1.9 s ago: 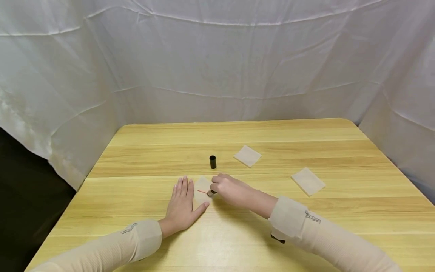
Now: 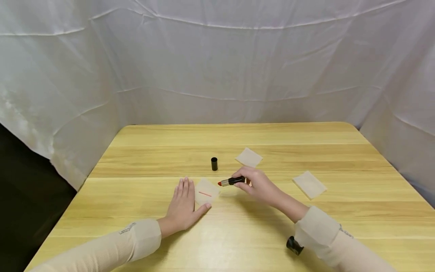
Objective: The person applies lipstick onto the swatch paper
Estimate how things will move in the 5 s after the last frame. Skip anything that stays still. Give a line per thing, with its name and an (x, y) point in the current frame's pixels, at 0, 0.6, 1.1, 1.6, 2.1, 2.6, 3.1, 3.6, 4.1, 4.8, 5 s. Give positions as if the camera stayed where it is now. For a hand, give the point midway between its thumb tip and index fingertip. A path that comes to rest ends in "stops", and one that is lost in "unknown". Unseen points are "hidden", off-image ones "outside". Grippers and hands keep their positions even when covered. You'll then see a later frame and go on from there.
red lipstick in black tube: (232, 181) (251, 175) (265, 164) (268, 158) (266, 153) (264, 148) (263, 149) (262, 150) (260, 152) (256, 154) (255, 154)
left hand: (202, 191) (207, 182) (222, 175) (239, 171) (248, 166) (248, 158) (249, 157) unknown
right hand: (235, 181) (254, 176) (269, 166) (273, 160) (270, 154) (268, 149) (266, 150) (265, 151) (263, 152) (258, 155) (256, 154)

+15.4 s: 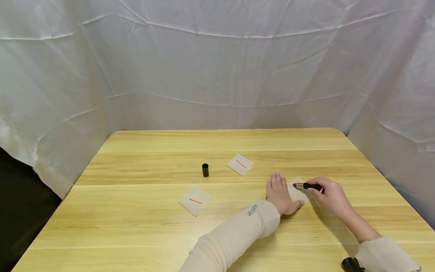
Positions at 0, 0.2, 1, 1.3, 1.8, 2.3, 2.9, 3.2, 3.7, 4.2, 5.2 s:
red lipstick in black tube: (307, 186) (307, 185) (302, 183) (302, 183) (304, 185) (307, 190) (313, 196) (314, 197) (313, 197) (313, 186) (311, 182)
right hand: (309, 186) (309, 186) (303, 184) (303, 184) (305, 186) (309, 192) (314, 198) (315, 199) (314, 199) (315, 189) (314, 182)

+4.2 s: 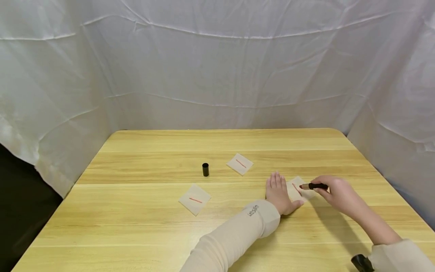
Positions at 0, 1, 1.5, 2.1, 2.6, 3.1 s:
red lipstick in black tube: (313, 186) (310, 182) (310, 182) (304, 180) (296, 178) (288, 178)
left hand: (295, 189) (294, 188) (291, 183) (281, 177) (272, 175) (268, 174)
right hand: (314, 188) (314, 182) (312, 182) (309, 182) (301, 181) (292, 182)

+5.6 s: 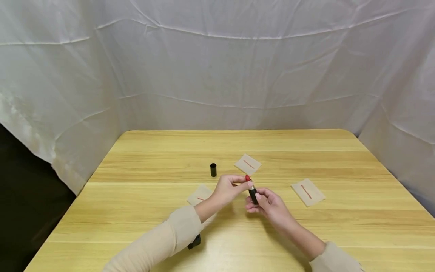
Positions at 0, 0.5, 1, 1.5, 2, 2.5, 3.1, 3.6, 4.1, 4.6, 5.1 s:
red lipstick in black tube: (252, 190) (249, 191) (244, 193) (240, 192) (238, 194) stops
left hand: (254, 183) (253, 184) (249, 185) (244, 185) (242, 186) (241, 186) (240, 187) (241, 186) (240, 186) (239, 184) (238, 183)
right hand: (253, 194) (250, 197) (245, 200) (242, 199) (238, 200) (238, 199) (238, 201) (238, 201) (238, 201) (238, 198) (237, 196)

